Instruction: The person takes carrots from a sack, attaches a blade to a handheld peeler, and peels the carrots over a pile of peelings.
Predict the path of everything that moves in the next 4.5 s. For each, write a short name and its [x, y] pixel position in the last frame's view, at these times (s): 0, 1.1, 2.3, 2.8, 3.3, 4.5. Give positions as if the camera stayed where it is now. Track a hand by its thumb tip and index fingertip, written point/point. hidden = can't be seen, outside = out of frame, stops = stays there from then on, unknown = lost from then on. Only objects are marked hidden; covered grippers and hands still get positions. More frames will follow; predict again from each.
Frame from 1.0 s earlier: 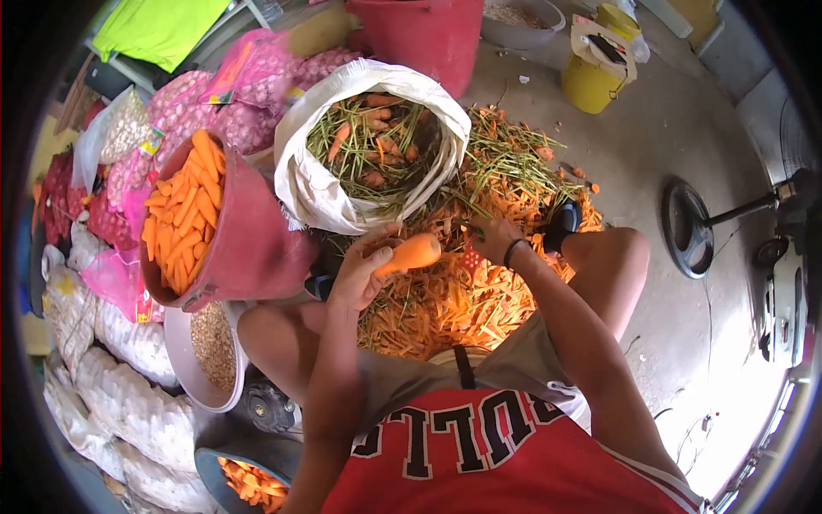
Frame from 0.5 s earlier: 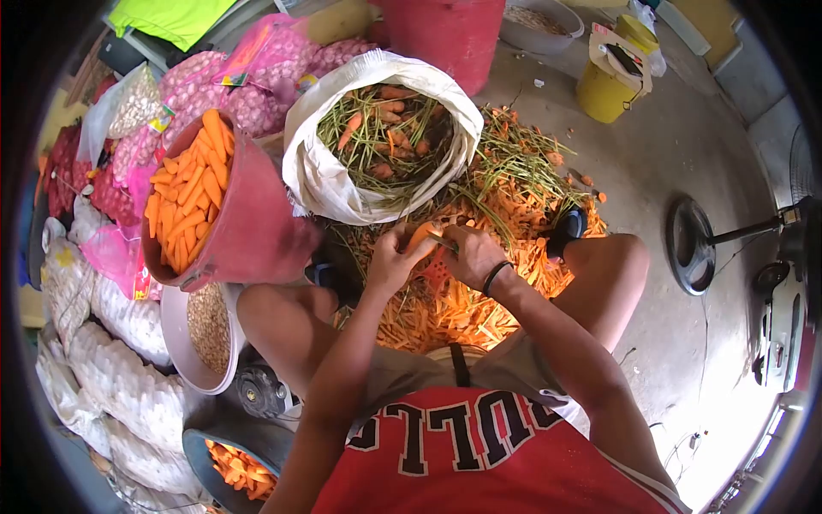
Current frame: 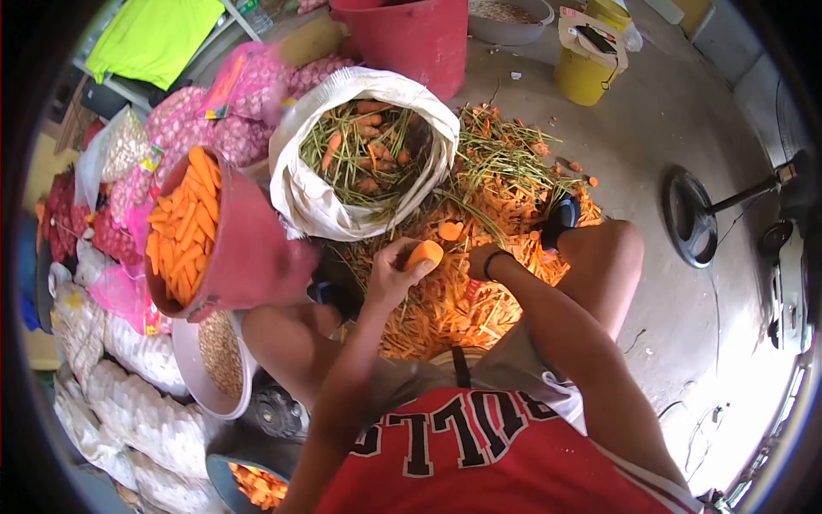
tapered carrot: hidden [382, 150] [396, 212] [424, 238] [396, 241] [409, 262]
green-handled knife: hidden [471, 229] [476, 220] [449, 235] [463, 211] [490, 179]
red-orange Y-shaped peeler: [471, 290] [476, 263] [470, 247] [440, 265] [434, 250] [453, 200]
left hand: [428, 259]/[423, 252] [395, 164]/[391, 165] [397, 196]/[403, 199] [425, 242]/[420, 235] [386, 222]/[398, 208] [406, 239]/[419, 227]
right hand: [472, 273]/[484, 273] [485, 239]/[486, 233] [479, 227]/[475, 215] [446, 242]/[449, 232] [437, 246]/[445, 197] [460, 203]/[480, 171]

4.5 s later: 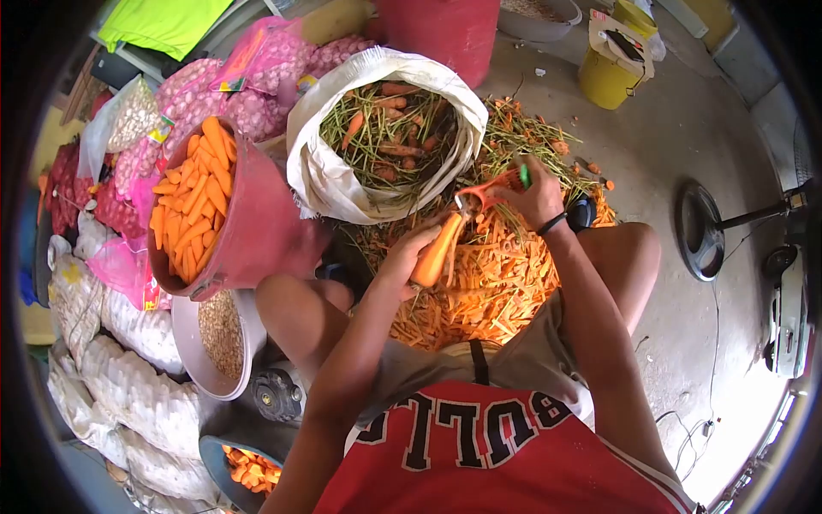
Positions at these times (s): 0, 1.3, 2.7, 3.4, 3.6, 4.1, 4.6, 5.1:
tapered carrot: [437, 251] [436, 247] [432, 247] [438, 257] [430, 248] [433, 248] [418, 238] [438, 231]
green-handled knife: [524, 173] [482, 215] [476, 228] [514, 183] [502, 205] [491, 214] [493, 205] [467, 242]
red-orange Y-shaped peeler: [485, 191] [450, 254] [447, 265] [482, 208] [467, 233] [461, 245] [484, 233] [458, 263]
left hand: [437, 226]/[449, 216] [435, 222]/[448, 213] [432, 222]/[443, 213] [442, 226]/[453, 220] [430, 221]/[443, 215] [434, 218]/[447, 212] [403, 193]/[430, 193] [448, 239]/[442, 229]
right hand: [492, 194]/[514, 164] [459, 244]/[461, 195] [454, 258]/[467, 217] [485, 207]/[505, 175] [468, 232]/[483, 192] [463, 244]/[475, 207] [491, 217]/[495, 201] [466, 250]/[465, 234]

